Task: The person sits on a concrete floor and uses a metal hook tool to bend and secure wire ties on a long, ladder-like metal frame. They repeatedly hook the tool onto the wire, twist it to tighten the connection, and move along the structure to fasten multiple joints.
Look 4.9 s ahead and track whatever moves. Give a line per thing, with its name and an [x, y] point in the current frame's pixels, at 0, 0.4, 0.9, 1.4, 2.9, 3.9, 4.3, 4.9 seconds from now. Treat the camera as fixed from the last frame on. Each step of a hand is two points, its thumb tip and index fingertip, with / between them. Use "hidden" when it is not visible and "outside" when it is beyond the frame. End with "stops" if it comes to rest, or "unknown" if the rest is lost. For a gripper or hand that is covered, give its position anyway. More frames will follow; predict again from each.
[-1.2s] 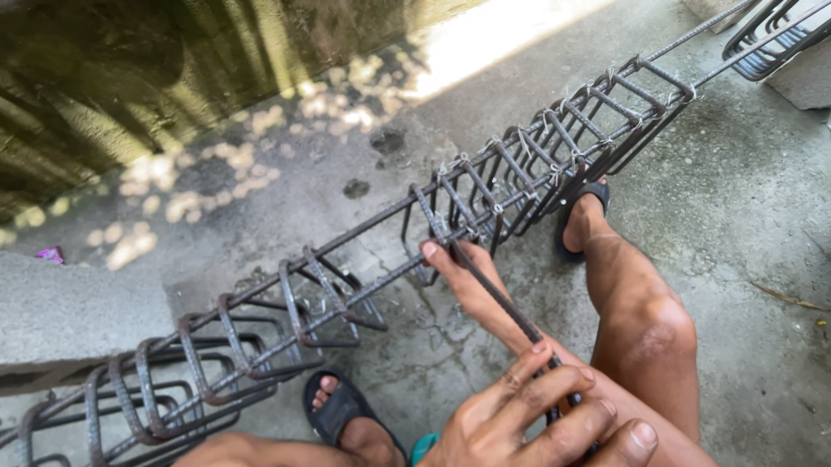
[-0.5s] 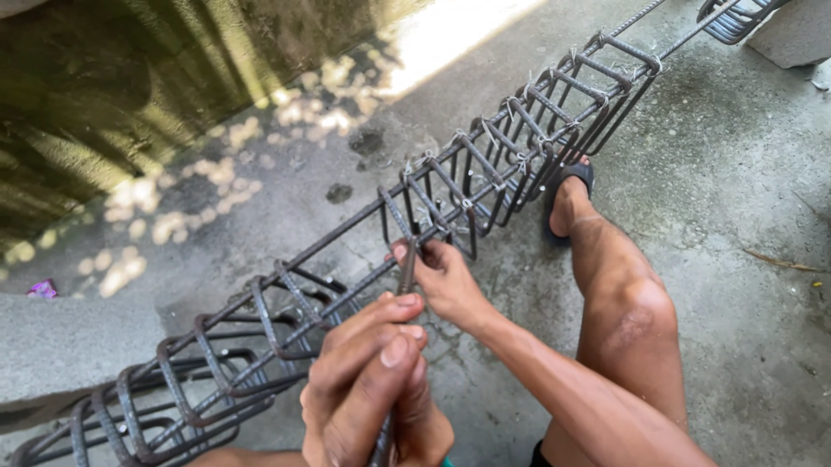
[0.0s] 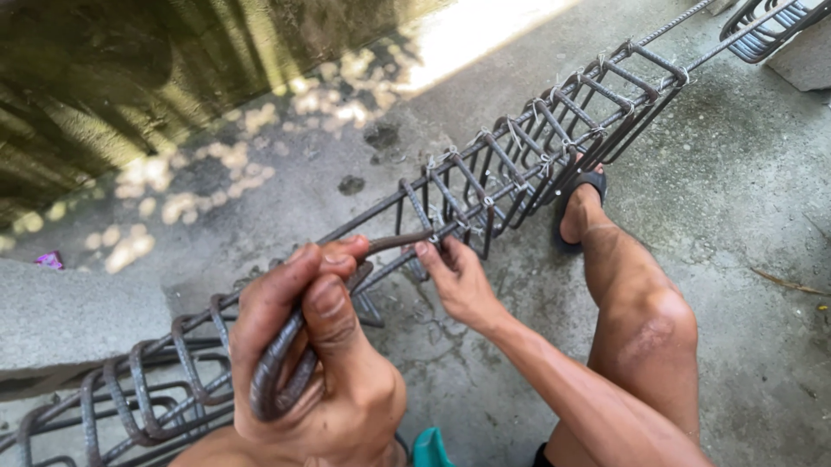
metal hook tool with looped handle: [318, 283] [297, 297] [261, 302] [208, 337] [434, 223] [292, 225] [339, 225] [442, 223]
left hand: [336, 288]/[306, 264] [306, 304]/[284, 281] [283, 316]/[276, 269] [125, 317]/[171, 304] [444, 275]/[459, 268] [301, 229]/[316, 241] [321, 246]/[338, 251] [443, 279]/[437, 259]
right hand: [422, 250]/[416, 256] [425, 249]/[416, 255] [433, 246]/[428, 241] [433, 282]/[446, 296] [438, 267]/[435, 276] [427, 267]/[447, 280] stops

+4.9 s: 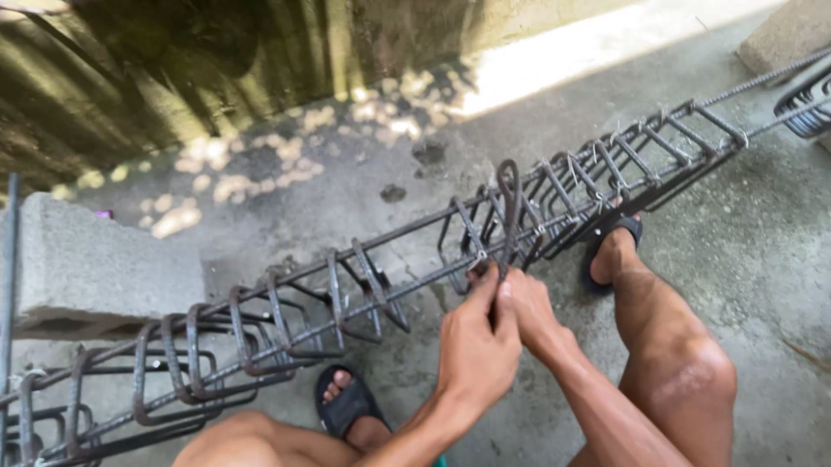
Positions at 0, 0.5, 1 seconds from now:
metal hook tool with looped handle: [508, 240] [503, 231] [418, 170]
left hand: [501, 293]/[494, 274] [503, 292]/[496, 271] [416, 192]/[414, 205]

